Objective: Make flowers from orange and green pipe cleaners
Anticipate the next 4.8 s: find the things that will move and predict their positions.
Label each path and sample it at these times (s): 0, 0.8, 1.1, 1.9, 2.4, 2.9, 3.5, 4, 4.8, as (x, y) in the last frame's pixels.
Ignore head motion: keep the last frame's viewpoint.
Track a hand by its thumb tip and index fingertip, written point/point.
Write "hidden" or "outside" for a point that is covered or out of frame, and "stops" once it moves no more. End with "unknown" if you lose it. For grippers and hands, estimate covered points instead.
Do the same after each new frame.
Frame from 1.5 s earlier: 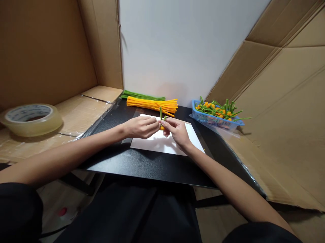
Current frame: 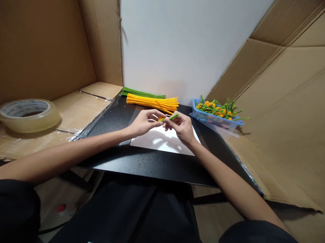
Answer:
orange and green pipe cleaner flower: (167, 119) (166, 115) (175, 110) (216, 85) hidden hidden hidden hidden hidden
left hand: (167, 124)/(166, 118) (162, 116)/(163, 115) (142, 114)/(148, 114) (140, 104)/(142, 102) (140, 105)/(141, 105) (141, 102)/(142, 104) (142, 105)/(145, 102) (141, 103)/(144, 98) (163, 113)/(166, 114)
right hand: (165, 120)/(169, 124) (161, 122)/(163, 116) (170, 114)/(173, 110) (216, 84)/(217, 86) (185, 80)/(184, 80) (150, 107)/(151, 104) (167, 99)/(162, 100) (174, 98)/(172, 101) (170, 113)/(167, 114)

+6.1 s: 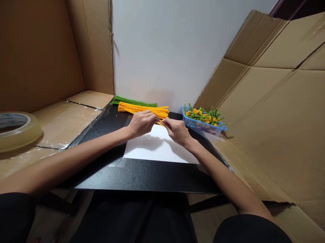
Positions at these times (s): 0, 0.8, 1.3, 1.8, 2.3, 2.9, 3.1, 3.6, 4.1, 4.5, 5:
orange pipe cleaner: (159, 123) (155, 122) (154, 124) (153, 122) (154, 123) (149, 124) (149, 124) (149, 124) (153, 125) stops
orange pipe cleaner: hidden hidden hidden hidden hidden hidden hidden (147, 116) (153, 124) (152, 125) (155, 125)
left hand: (157, 119)/(157, 121) (143, 118)/(149, 120) (143, 123)/(145, 125) (140, 119)/(140, 122) (140, 121)/(141, 124) (133, 112)/(135, 107) (130, 114)/(131, 109) (128, 114)/(131, 110) (144, 123)/(146, 118) (143, 123)/(146, 124) (143, 125)/(143, 125)
right hand: (163, 123)/(160, 125) (165, 123)/(165, 125) (167, 127)/(166, 130) (168, 127)/(166, 130) (169, 128)/(168, 131) (162, 121)/(160, 121) (154, 120)/(154, 120) (166, 119)/(165, 121) (167, 126)/(167, 127) (164, 130)/(163, 130) (171, 129)/(169, 130)

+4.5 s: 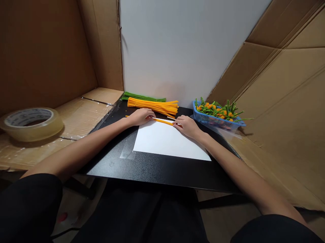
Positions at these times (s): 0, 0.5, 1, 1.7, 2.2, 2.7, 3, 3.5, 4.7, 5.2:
left hand: (152, 118)/(155, 119) (152, 120)/(152, 120) (148, 118)/(148, 118) (144, 116)/(144, 116) (141, 116)/(141, 116) (137, 114)/(143, 113) (143, 111)/(143, 113) (143, 117)/(143, 114) (141, 114)/(143, 115) (141, 112)/(143, 114)
right hand: (173, 125)/(172, 126) (180, 124)/(179, 125) (187, 126)/(186, 127) (188, 126)/(187, 126) (183, 126)/(183, 126) (185, 126)/(184, 125) (183, 125)/(182, 125) (182, 125)/(183, 126) (183, 125)/(183, 126) (184, 123)/(184, 126)

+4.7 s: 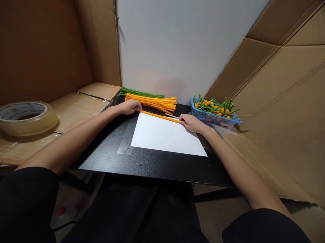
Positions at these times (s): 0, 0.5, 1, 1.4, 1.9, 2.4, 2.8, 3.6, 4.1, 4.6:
orange pipe cleaner: (160, 117) (161, 114) (161, 114) (158, 101) (168, 83) (176, 97) (182, 108) (180, 101) (180, 117) (203, 120)
orange pipe cleaner: (160, 116) (161, 113) (161, 114) (158, 99) (167, 83) (168, 100) (170, 97) (136, 108) (127, 107) (128, 114)
left hand: (138, 110)/(141, 111) (139, 108)/(140, 110) (140, 109)/(138, 111) (142, 83)/(140, 84) (173, 83)/(172, 80) (175, 100)/(172, 97) (176, 96)/(172, 94) (177, 97)/(176, 96) (170, 99)/(172, 100) (172, 96)/(170, 100)
right hand: (180, 121)/(180, 123) (182, 119)/(182, 123) (182, 119)/(183, 123) (176, 121)/(177, 125) (172, 94)/(176, 78) (176, 96)/(178, 96) (182, 91)/(181, 93) (177, 96)/(177, 101) (174, 98)/(175, 104) (175, 99)/(172, 101)

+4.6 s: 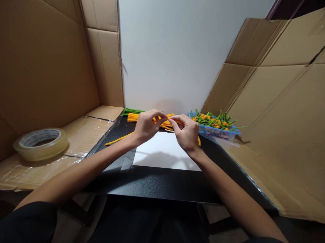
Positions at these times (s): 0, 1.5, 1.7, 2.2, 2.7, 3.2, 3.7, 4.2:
orange pipe cleaner: (197, 136) hidden (204, 133) (189, 135) (176, 137) (199, 147) (185, 165) (173, 139)
orange pipe cleaner: (130, 134) (131, 123) (128, 129) (130, 121) (130, 121) (132, 130) (129, 115) (125, 127)
left hand: (167, 116)/(166, 119) (162, 120)/(163, 123) (164, 120)/(164, 122) (163, 124)/(165, 127) (162, 125)/(163, 129) (164, 126)/(163, 128) (162, 131)/(163, 132) (150, 131)/(150, 133)
right hand: (170, 119)/(168, 120) (167, 125)/(167, 123) (168, 124)/(166, 123) (166, 127)/(167, 130) (165, 132)/(167, 133) (167, 127)/(167, 133) (164, 131)/(167, 132) (178, 132)/(177, 132)

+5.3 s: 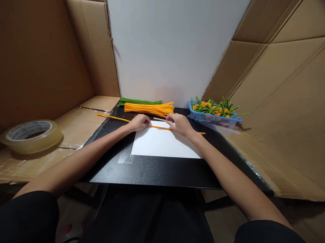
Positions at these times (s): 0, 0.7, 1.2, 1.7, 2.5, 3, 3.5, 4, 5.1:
orange pipe cleaner: (173, 130) (176, 131) (174, 129) (155, 115) (138, 126) (139, 123) (136, 115) (133, 124) (127, 130)
orange pipe cleaner: (123, 120) (126, 119) (124, 118) (104, 109) (98, 107) (97, 107) (97, 105) (92, 120) (85, 121)
thin wooden stick: (162, 119) (161, 114) (163, 116) (179, 114) (169, 108) (170, 112) (180, 123) (169, 116) (167, 121)
left hand: (151, 125)/(150, 126) (151, 125)/(155, 129) (148, 121)/(154, 124) (135, 113)/(139, 110) (163, 109)/(162, 111) (166, 113)/(163, 116) (156, 123)/(160, 125) (164, 116)/(163, 115) (167, 112)/(163, 110)
right hand: (167, 121)/(167, 122) (167, 118)/(166, 118) (166, 123)/(167, 121) (178, 119)/(178, 121) (167, 108)/(165, 108) (171, 103)/(171, 117) (159, 126)/(161, 128) (164, 112)/(162, 116) (166, 109)/(165, 108)

